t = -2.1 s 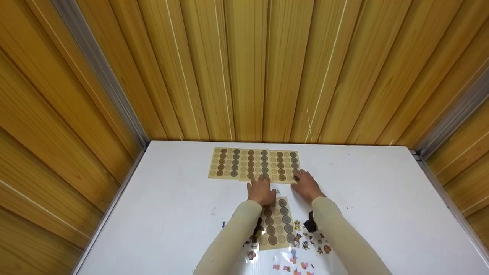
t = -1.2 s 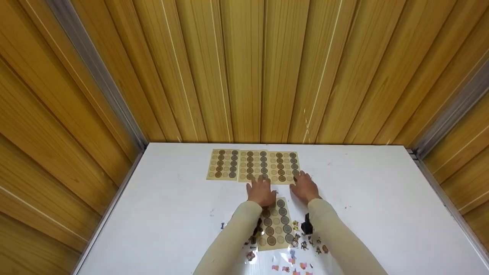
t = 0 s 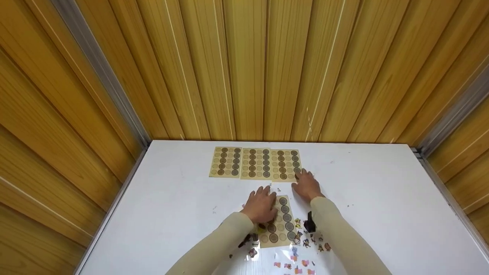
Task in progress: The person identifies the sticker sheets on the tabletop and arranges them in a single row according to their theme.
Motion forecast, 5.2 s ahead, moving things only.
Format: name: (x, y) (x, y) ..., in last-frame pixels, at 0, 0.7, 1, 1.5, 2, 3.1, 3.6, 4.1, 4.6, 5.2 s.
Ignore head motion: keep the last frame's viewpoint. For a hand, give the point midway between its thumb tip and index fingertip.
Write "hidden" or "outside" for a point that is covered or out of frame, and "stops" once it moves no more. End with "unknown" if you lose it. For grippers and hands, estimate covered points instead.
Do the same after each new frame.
kraft sheet of round stickers: (277, 222) (277, 222) (277, 222) (277, 222) (277, 222) (277, 223) (277, 222) (276, 218) (272, 202) (282, 182)
left hand: (280, 204) (272, 196) (273, 195) (272, 195) (285, 209) (286, 222) (286, 221) (278, 196) (262, 184) (265, 186)

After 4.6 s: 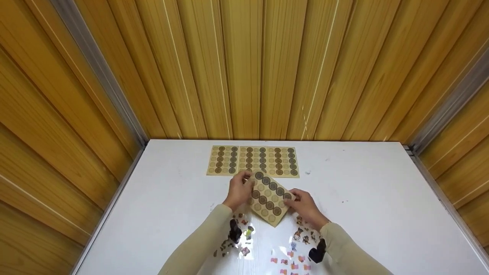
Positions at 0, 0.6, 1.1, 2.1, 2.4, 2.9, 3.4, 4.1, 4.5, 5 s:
kraft sheet of round stickers: (268, 199) (278, 179) (279, 177) (303, 174) (314, 172) (320, 170) (315, 167) (313, 161) stops
clear sticker sheet with neon yellow figure: (235, 231) (235, 231) (235, 231) (235, 231) (235, 231) (238, 225) (239, 217) stops
left hand: (259, 182) (262, 184) (274, 191) (276, 199) (266, 218) (249, 238) (253, 230) stops
right hand: (288, 201) (298, 191) (297, 191) (323, 188) (334, 185) (343, 181) (338, 177) (335, 171) stops

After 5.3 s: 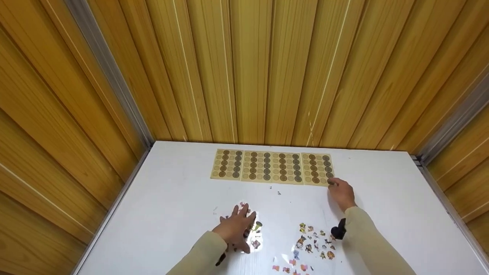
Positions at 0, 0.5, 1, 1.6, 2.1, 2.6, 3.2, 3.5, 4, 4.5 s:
clear sheet of pink stickers: (293, 268) (293, 268) (293, 268) (293, 268) (293, 268) (288, 262) (282, 211) (280, 208) (285, 214) (277, 202)
right hand: (334, 186) (333, 188) (333, 187) (316, 222) (310, 239) (307, 227) (302, 211) (302, 211) (302, 204) (296, 204)

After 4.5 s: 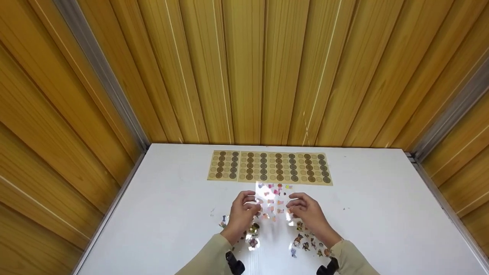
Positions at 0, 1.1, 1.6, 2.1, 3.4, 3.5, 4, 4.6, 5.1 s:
clear sheet of pink stickers: (274, 202) (222, 197) (216, 197) stops
clear sticker sheet with neon yellow figure: (238, 224) (239, 223) (259, 222) (263, 223) (278, 206) (282, 199) (283, 192) (282, 200) (276, 203)
clear sheet of gray-brown cartoon stickers: hidden (240, 236) (258, 236) (262, 236) (265, 232) (266, 233) (273, 242) stops
left hand: (263, 201) (214, 201) (206, 199) (227, 205) (257, 223) (258, 225) (268, 229) (263, 198) (264, 196)
right hand: (293, 203) (254, 244) (274, 242) (275, 234) (288, 212) (291, 206) (296, 198) (290, 203) (286, 206)

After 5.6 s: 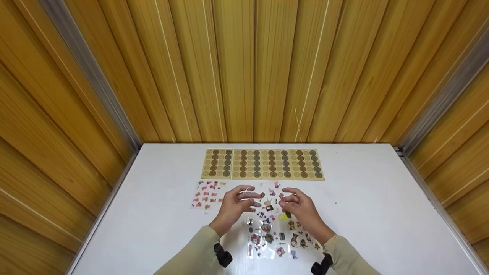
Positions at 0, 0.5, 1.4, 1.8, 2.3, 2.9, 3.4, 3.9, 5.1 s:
clear sticker sheet with neon yellow figure: (269, 204) (270, 208) (268, 203) (267, 203) (269, 205) (274, 199) (264, 205) (270, 209) (251, 200)
left hand: (259, 197) (261, 200) (260, 206) (257, 206) (255, 214) (251, 207) (254, 202) (259, 209) (235, 202)
right hand: (286, 199) (283, 203) (285, 205) (285, 205) (284, 205) (288, 207) (275, 217) (288, 202) (271, 199)

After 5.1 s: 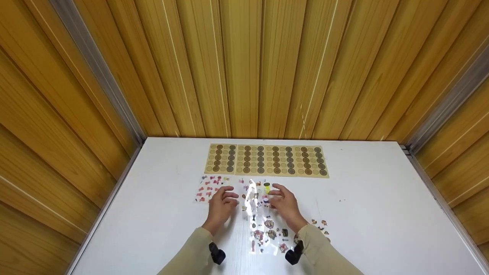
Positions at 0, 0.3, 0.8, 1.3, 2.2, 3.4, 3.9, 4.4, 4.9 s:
clear sheet of gray-brown cartoon stickers: (270, 234) (270, 234) (270, 234) (270, 234) (270, 234) (272, 234) (273, 229) (271, 216) (267, 202)
left hand: (239, 197) (239, 197) (238, 195) (237, 195) (242, 199) (272, 238) (269, 228) (267, 217) (260, 198)
right hand: (275, 195) (271, 192) (267, 191) (265, 192) (266, 190) (276, 206) (275, 211) (272, 216) (277, 207)

